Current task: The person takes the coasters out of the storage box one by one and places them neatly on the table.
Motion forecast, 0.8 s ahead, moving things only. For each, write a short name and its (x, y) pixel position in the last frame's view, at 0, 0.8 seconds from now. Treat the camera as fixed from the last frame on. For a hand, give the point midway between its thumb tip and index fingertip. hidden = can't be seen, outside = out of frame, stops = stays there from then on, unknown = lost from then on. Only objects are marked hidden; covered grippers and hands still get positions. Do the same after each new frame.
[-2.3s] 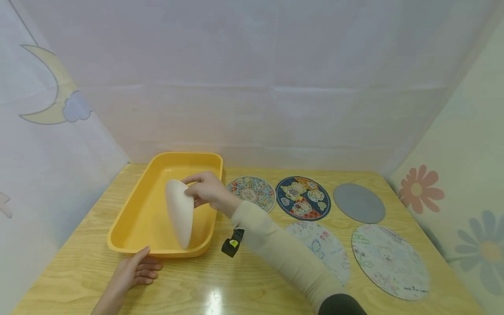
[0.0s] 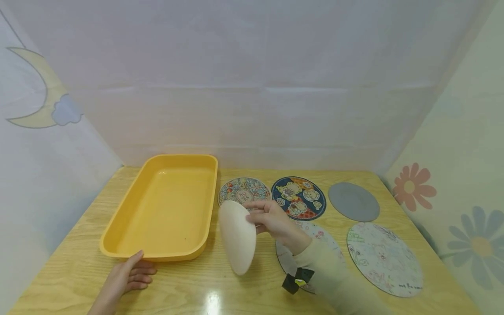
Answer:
plain cream round coaster: (238, 236) (241, 251)
right hand: (248, 213) (265, 229)

